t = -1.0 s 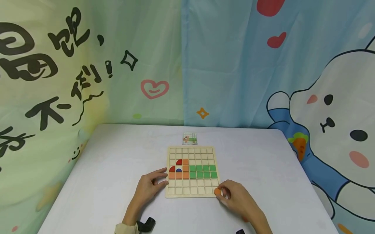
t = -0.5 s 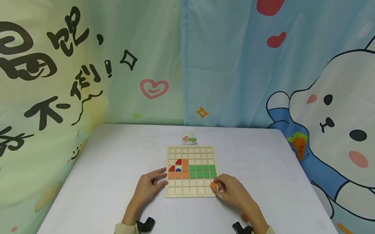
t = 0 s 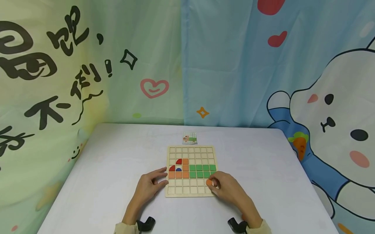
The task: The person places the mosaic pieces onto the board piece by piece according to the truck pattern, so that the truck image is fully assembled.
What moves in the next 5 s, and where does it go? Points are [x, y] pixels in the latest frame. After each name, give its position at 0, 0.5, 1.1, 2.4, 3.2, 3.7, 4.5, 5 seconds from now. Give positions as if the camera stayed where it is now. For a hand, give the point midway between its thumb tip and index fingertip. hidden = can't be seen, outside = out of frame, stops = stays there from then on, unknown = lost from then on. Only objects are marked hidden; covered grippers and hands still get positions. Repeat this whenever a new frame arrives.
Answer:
orange round mosaic piece: [246, 217] [246, 217] [246, 217] [246, 217] [247, 217] [244, 214] [219, 191] [204, 185]
right hand: [213, 182] [212, 181] [212, 182] [243, 212] [249, 216] [247, 213] [223, 191] [208, 184]

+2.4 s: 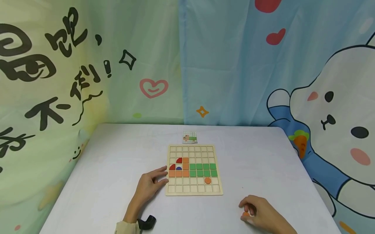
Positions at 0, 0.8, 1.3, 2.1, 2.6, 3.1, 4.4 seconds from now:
orange round mosaic piece: [246, 215] [247, 215] [244, 213] [219, 190] [204, 184] [192, 182] [180, 181]
right hand: [243, 211] [249, 214] [247, 212] [223, 190] [208, 183] [197, 182] [184, 180]

